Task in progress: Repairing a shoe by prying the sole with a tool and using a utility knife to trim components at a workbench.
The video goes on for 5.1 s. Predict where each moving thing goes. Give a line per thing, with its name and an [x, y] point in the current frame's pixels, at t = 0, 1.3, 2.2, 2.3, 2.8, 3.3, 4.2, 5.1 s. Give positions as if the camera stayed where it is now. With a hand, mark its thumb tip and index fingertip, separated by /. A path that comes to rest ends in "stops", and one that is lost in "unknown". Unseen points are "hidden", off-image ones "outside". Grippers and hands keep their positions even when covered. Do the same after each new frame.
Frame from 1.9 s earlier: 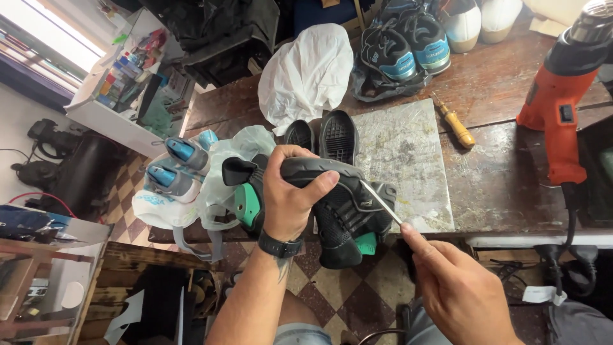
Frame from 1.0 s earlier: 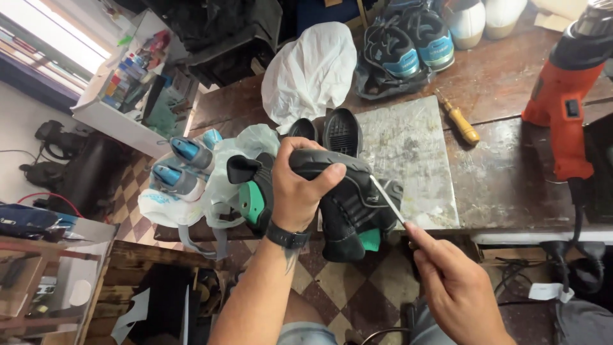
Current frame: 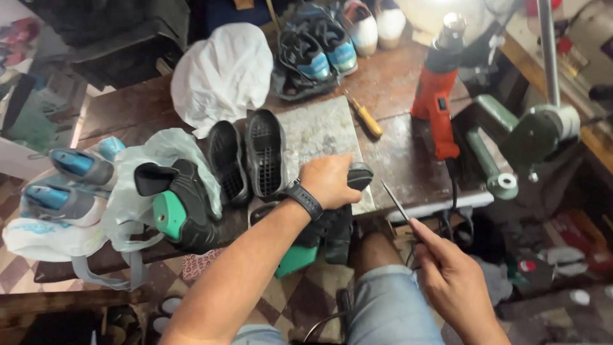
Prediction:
black sneaker with green shoe last: [316, 218] [320, 217] [328, 218] [329, 216] [327, 216] [323, 216] [333, 210] [331, 209]
screwdriver with black and yellow handle: [409, 221] [400, 222] [378, 213] [377, 210] [375, 206] [368, 211] [376, 196] [351, 199]
left hand: [355, 192]/[345, 173] [354, 222]/[335, 173] [348, 221]/[315, 214] [350, 219]/[319, 213] [349, 217]/[321, 211] [350, 213]/[317, 213] [353, 227]/[329, 212] [351, 223]/[325, 214]
right hand: [421, 250]/[412, 220] [413, 254]/[404, 222] [418, 251]/[380, 216] [406, 242]/[380, 212] [421, 232]/[377, 210] [388, 240]/[372, 211] [427, 216]/[374, 197] [366, 215]/[358, 197]

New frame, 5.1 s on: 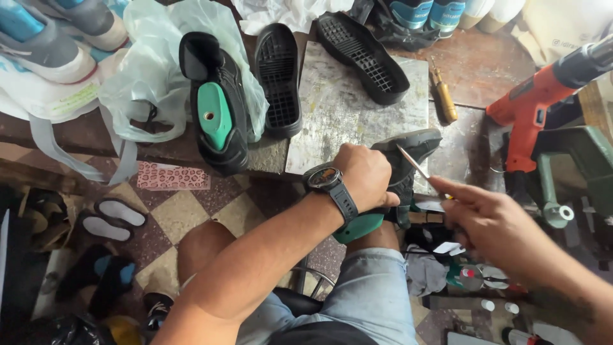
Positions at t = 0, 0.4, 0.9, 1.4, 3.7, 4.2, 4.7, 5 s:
black sneaker with green shoe last: [383, 180] [383, 180] [372, 177] [374, 185] [354, 247] [350, 236] [337, 258] [330, 265]
screwdriver with black and yellow handle: [432, 181] [454, 205] [459, 163] stops
left hand: [403, 202]/[372, 183] [399, 204]/[364, 174] [400, 175]/[357, 164] [374, 249]/[346, 180] [357, 240]/[348, 144] [336, 164]/[342, 135] [319, 200]/[336, 203] [347, 238]/[348, 215]
right hand: [447, 204]/[433, 181] [467, 227]/[454, 204] [441, 180]/[441, 146] [409, 204]/[376, 188] unknown

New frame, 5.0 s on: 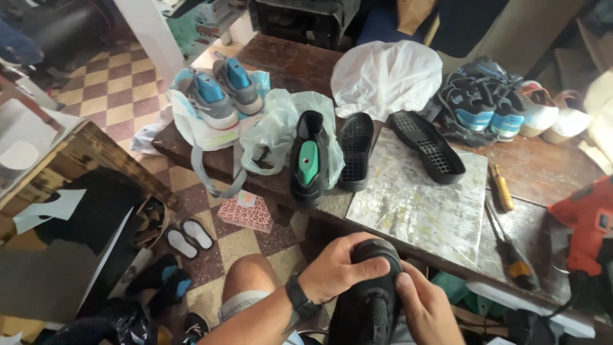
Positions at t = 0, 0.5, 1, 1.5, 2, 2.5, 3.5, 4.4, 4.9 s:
black sneaker with green shoe last: [369, 297] [374, 308] [386, 314] [387, 318] [388, 325] [386, 327] [391, 334] [389, 305] [396, 211]
screwdriver with black and yellow handle: [506, 245] [508, 248] [460, 314] [462, 310] [474, 314] [482, 311] [495, 316] [479, 293] [478, 248]
left hand: [387, 263]/[391, 252] [394, 275]/[401, 252] [407, 286]/[412, 261] [412, 296]/[415, 273] [420, 306]/[420, 283] [419, 310]/[420, 284] [428, 319]/[430, 293] [424, 271]/[418, 232] [438, 206]/[435, 204]
right hand: [401, 274]/[388, 266] [508, 261]/[515, 271] outside/[463, 314] outside/[457, 311] outside/[467, 312] outside/[477, 310] outside/[493, 313] [498, 337]/[476, 296] [473, 288]/[463, 267]

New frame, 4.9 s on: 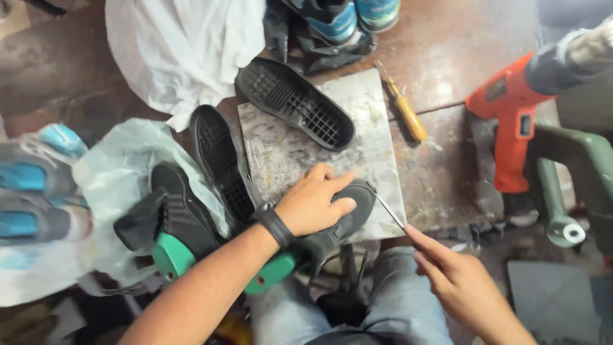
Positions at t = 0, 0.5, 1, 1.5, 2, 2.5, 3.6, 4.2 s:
black sneaker with green shoe last: [316, 235] [327, 217] [328, 217] [328, 217] [329, 214] [327, 215] [329, 214] [335, 208]
screwdriver with black and yellow handle: [407, 231] [411, 223] [406, 223] [413, 216] [423, 203] [414, 213] [429, 201] [439, 209]
left hand: [351, 203]/[353, 179] [368, 227]/[356, 169] [368, 228]/[357, 171] [370, 227]/[358, 172] [370, 226]/[359, 170] [372, 224]/[360, 171] [370, 207]/[366, 170] [369, 228]/[362, 168]
right hand: [419, 261]/[407, 230] [419, 247]/[405, 221] [415, 232]/[402, 214] [421, 220]/[405, 204] [434, 219]/[412, 204] [423, 238]/[409, 212] [444, 216]/[424, 198] [454, 234]/[433, 208]

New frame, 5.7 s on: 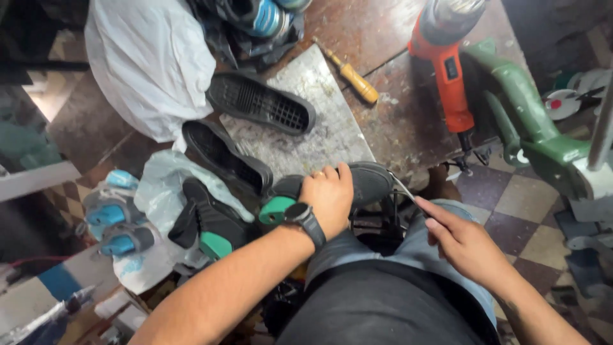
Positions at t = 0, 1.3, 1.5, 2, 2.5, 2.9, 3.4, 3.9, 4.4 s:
black sneaker with green shoe last: [326, 192] [321, 167] [323, 165] [318, 168] [319, 187] [314, 183] [312, 187] stops
screwdriver with black and yellow handle: [419, 202] [420, 195] [416, 190] [402, 208] [407, 210] [414, 198] [394, 203] [412, 204] [408, 199]
left hand: [345, 217]/[340, 164] [343, 189]/[348, 144] [342, 185]/[348, 144] [342, 188]/[346, 149] [337, 187]/[342, 164] [335, 182]/[339, 166] [336, 182]/[338, 164] [353, 216]/[320, 166] [347, 212]/[321, 181]
right hand: [432, 224]/[417, 201] [431, 211]/[413, 191] [425, 204]/[409, 186] [410, 208]/[399, 191] [421, 235]/[407, 206] [434, 230]/[411, 199] [404, 213]/[392, 194] [434, 233]/[412, 204] [431, 229]/[406, 200]

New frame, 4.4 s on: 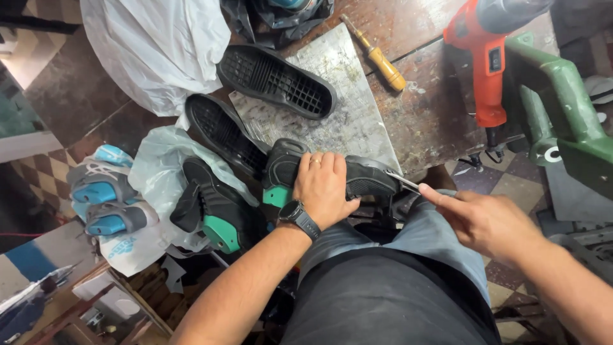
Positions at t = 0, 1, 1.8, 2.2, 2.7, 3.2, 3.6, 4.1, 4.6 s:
screwdriver with black and yellow handle: [424, 190] [412, 189] [414, 190] [416, 178] [420, 174] [410, 189] [413, 176] [419, 176] [406, 195]
right hand: [446, 220]/[422, 190] [427, 210]/[410, 188] [430, 215]/[410, 188] [442, 202]/[415, 181] [468, 202]/[421, 182] [430, 215]/[407, 187] [457, 202]/[411, 178] [460, 201]/[416, 181] [420, 203]/[402, 182]

